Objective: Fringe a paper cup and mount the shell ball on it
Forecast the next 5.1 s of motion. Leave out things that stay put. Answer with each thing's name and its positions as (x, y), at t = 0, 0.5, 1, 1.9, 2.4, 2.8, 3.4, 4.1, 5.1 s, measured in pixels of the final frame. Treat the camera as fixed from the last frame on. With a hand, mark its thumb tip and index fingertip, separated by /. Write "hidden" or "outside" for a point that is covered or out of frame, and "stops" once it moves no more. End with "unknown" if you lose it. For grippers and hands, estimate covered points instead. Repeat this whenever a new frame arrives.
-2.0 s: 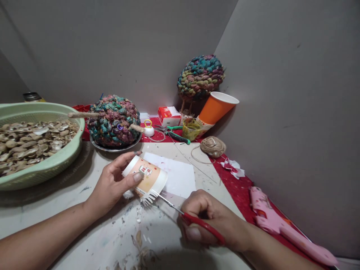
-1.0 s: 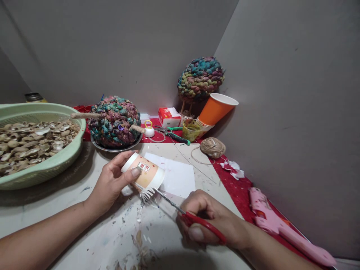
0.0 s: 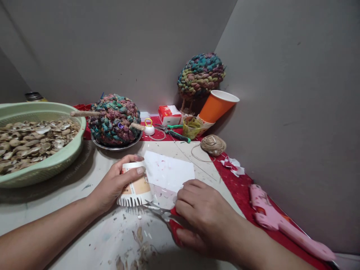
fringed beige and white paper cup: (135, 185) (137, 188) (137, 188) (137, 187) (138, 188) (138, 187) (135, 174) (140, 164) (141, 158)
red-handled scissors: (170, 217) (169, 218) (167, 222) (168, 221) (167, 221) (167, 220) (176, 213) (180, 196) (187, 187)
left hand: (146, 169)/(142, 161) (150, 172)/(144, 165) (150, 173)/(146, 166) (149, 170)/(143, 164) (149, 172)/(145, 166) (148, 171)/(144, 165) (137, 153)/(137, 154) (136, 153)/(135, 149) (136, 157)/(135, 149)
right hand: (178, 217)/(185, 221) (177, 221)/(183, 224) (176, 227)/(181, 232) (178, 226)/(183, 230) (176, 224)/(181, 229) (175, 224)/(180, 229) (176, 227)/(197, 233) (172, 213)/(183, 227) (177, 202)/(195, 212)

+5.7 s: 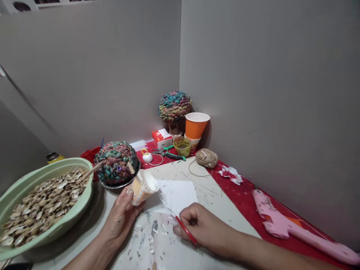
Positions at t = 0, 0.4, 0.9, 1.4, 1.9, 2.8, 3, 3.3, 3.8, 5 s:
fringed beige and white paper cup: (144, 187) (147, 197) (146, 195) (147, 197) (146, 199) (149, 204) stops
red-handled scissors: (177, 219) (178, 219) (183, 208) (184, 217) (185, 232) (184, 235) (185, 236) (184, 236) (184, 237) (185, 239)
left hand: (134, 189)/(137, 184) (149, 209)/(146, 189) (143, 204)/(142, 188) (139, 195)/(141, 187) (138, 192)/(142, 186) (141, 198)/(144, 188) stops
right hand: (167, 235)/(193, 237) (168, 236)/(196, 235) (177, 218)/(197, 231) (183, 232)/(201, 241) (183, 253)/(203, 254) (179, 255)/(205, 260) (180, 257)/(205, 260) (180, 259)/(205, 260) (178, 259)/(206, 259) (178, 253)/(208, 257)

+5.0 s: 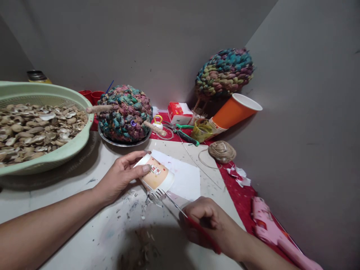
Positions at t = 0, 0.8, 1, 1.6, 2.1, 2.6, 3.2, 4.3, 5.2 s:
left hand: (152, 167)/(151, 156) (153, 169)/(152, 156) (154, 170)/(153, 157) (154, 171)/(152, 158) (156, 174)/(153, 160) (155, 176)/(153, 160) (149, 163)/(146, 153) (151, 166)/(146, 155) (151, 168)/(148, 156)
right hand: (181, 232)/(204, 238) (180, 235)/(207, 240) (179, 237)/(207, 241) (182, 237)/(211, 240) (177, 243)/(208, 240) (178, 244)/(211, 239) (184, 242)/(208, 241) (183, 238)/(206, 244) (183, 239)/(207, 243)

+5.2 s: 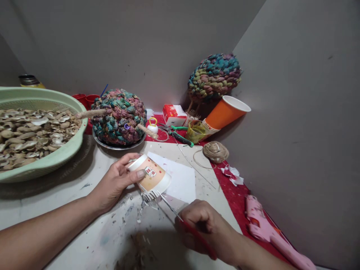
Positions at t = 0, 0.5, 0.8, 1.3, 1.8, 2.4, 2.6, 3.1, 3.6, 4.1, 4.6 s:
fringed beige and white paper cup: (151, 177) (151, 178) (152, 179) (151, 179) (148, 177) (150, 181) (150, 181) (150, 183) (150, 184) (150, 187) (145, 189)
red-handled scissors: (182, 221) (182, 222) (182, 223) (186, 224) (185, 226) (181, 227) (182, 227) (181, 228) (181, 228) (182, 230) (179, 233)
left hand: (145, 171)/(143, 159) (146, 172)/(143, 159) (147, 174)/(145, 160) (148, 175)/(145, 160) (145, 172)/(142, 158) (148, 181)/(147, 160) (149, 180)/(147, 160) (150, 185)/(148, 162) (152, 188)/(151, 163) (154, 188)/(151, 165) (151, 177)/(151, 169)
right hand: (177, 242)/(202, 245) (178, 245)/(202, 247) (178, 243)/(203, 247) (182, 247)/(207, 246) (179, 249)/(205, 252) (180, 251)/(200, 257) (183, 250)/(199, 256) (182, 251)/(202, 255) (183, 248)/(200, 260) (183, 254)/(199, 260) (186, 253)/(208, 252)

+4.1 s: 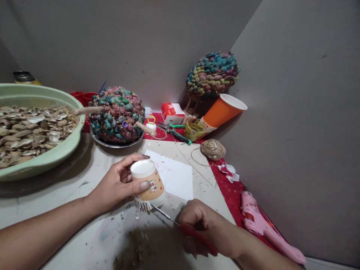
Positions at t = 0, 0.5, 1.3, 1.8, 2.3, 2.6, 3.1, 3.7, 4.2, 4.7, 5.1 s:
fringed beige and white paper cup: (148, 184) (143, 186) (141, 194) stops
red-handled scissors: (179, 226) (176, 229) (172, 226) (171, 227) (169, 230) (170, 229) (168, 229) (170, 228) (171, 226) (168, 228) (168, 228)
left hand: (152, 185)/(149, 163) (149, 175)/(149, 166) (154, 181)/(150, 175) (153, 181)/(150, 176) (154, 181)/(149, 177) (154, 181)/(149, 177) (155, 182)/(149, 178) (154, 180)/(149, 179) (154, 178)/(149, 176) (154, 181)/(149, 176) (154, 181)/(149, 176)
right hand: (180, 248)/(196, 254) (183, 248)/(204, 246) (180, 237)/(187, 239) (180, 239)/(186, 242) (177, 242)/(183, 245) (180, 241)/(185, 243) (175, 236)/(180, 240) (182, 239)/(185, 242) (180, 234)/(184, 237) (176, 234)/(180, 238) (177, 236)/(181, 241)

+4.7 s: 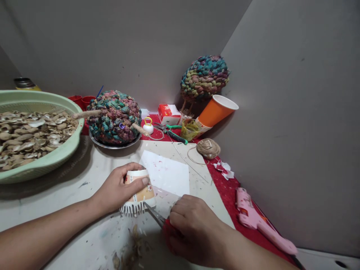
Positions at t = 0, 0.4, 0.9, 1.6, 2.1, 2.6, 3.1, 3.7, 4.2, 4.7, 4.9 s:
fringed beige and white paper cup: (138, 192) (139, 192) (139, 176) (140, 177) (141, 178) (142, 178) (143, 181) (145, 181) (147, 179) (145, 177) (143, 174)
red-handled scissors: (166, 224) (166, 225) (171, 225) (175, 217) (174, 216) (175, 216) (173, 219) (175, 218) (175, 216) (173, 223) (173, 219)
left hand: (150, 179)/(146, 175) (151, 179)/(146, 175) (140, 163)/(138, 158) (140, 167)/(139, 158) (141, 167)/(140, 158) (141, 167)/(141, 159) (144, 171)/(143, 161) (143, 169)/(142, 158) (147, 173)/(143, 157) (143, 169)/(141, 156) (140, 165)/(138, 154)
right hand: (173, 230)/(177, 234) (175, 232)/(178, 237) (181, 243)/(196, 239) (170, 241)/(190, 235) (170, 237)/(190, 236) (167, 239)/(191, 238) (170, 243)/(191, 242) (168, 244)/(195, 238) (167, 243)/(194, 236) (172, 245)/(191, 246) (172, 247)/(191, 245)

